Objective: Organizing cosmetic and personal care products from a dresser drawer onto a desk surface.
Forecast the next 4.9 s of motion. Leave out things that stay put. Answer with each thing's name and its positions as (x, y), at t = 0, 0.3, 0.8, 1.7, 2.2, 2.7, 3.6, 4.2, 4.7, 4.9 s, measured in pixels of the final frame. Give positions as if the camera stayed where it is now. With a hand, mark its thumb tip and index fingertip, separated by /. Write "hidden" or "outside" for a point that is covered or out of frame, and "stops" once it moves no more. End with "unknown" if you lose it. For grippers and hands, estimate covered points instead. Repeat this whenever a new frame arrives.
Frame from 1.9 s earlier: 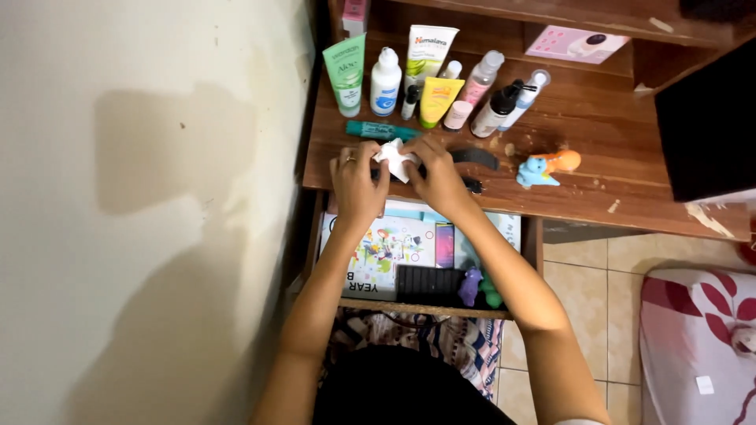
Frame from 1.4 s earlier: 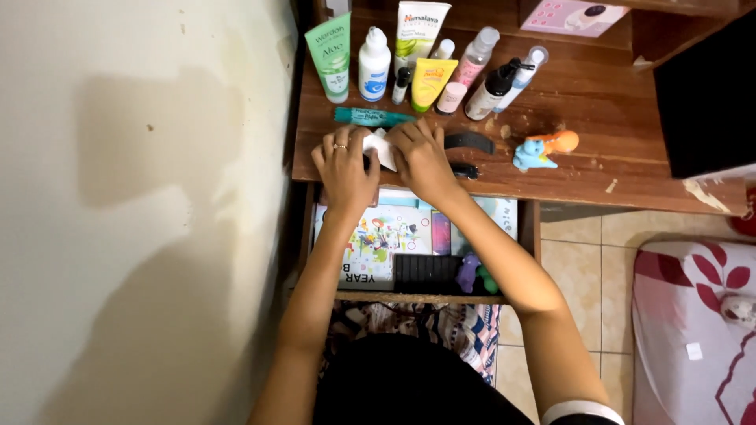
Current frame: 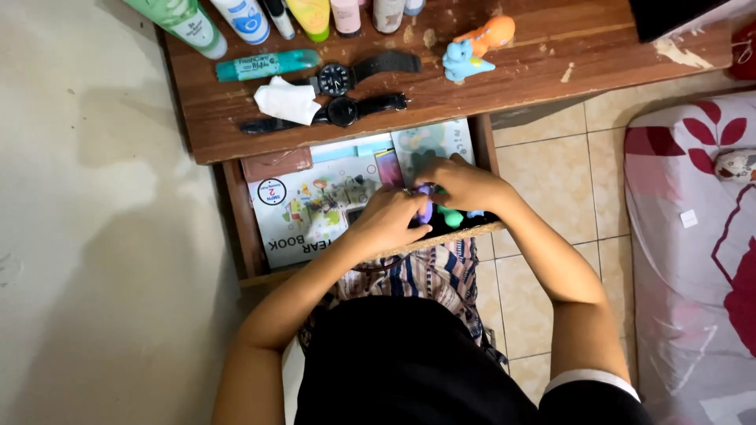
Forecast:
purple toy dinosaur: (424, 204) (438, 172) (545, 50) outside outside (480, 27) stops
green toy dinosaur: (449, 214) (449, 214) (449, 214) (449, 214) (449, 214) (449, 214) (449, 214) (457, 210) (462, 168) (459, 155)
left hand: (427, 231)/(418, 213) (430, 207)/(425, 182) (489, 105)/(498, 55) (486, 60)/outside (488, 63)/outside (470, 88)/(467, 15) (434, 196)/(439, 181) (432, 185)/(443, 170) (455, 170)/(458, 145) (459, 193)/(460, 137)
right hand: (438, 201)/(417, 188) (448, 176)/(434, 152) (546, 62)/(555, 35) outside outside outside (444, 210)/(452, 190) (453, 209)/(457, 197) (461, 164)/(472, 155) (461, 146)/(472, 142)

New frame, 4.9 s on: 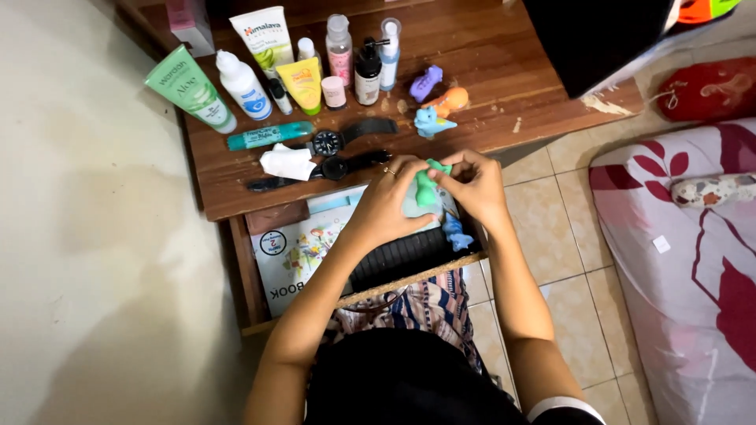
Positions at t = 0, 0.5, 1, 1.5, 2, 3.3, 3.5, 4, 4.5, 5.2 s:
green toy dinosaur: (429, 182) (411, 163) (398, 136) (430, 108) (483, 128) (478, 111) stops
darker blue toy dinosaur: (456, 234) (456, 234) (456, 234) (456, 234) (456, 234) (454, 236) (446, 219) (418, 175) (477, 45) (478, 60)
left hand: (433, 215)/(427, 166) (410, 177)/(406, 148) (398, 151)/(389, 123) (406, 129)/(398, 98) (427, 146)/(428, 111) (441, 240)/(457, 220) (435, 226)/(445, 205) (409, 188)/(405, 160) (413, 117)/(407, 66) (386, 124)/(377, 80)
right hand: (433, 174)/(442, 170) (426, 173)/(426, 144) (410, 149)/(411, 121) (444, 121)/(446, 99) (497, 137)/(495, 114) (452, 194)/(447, 179) (452, 190)/(447, 178) (426, 193)/(426, 158) (479, 63)/(495, 39) (479, 74)/(490, 45)

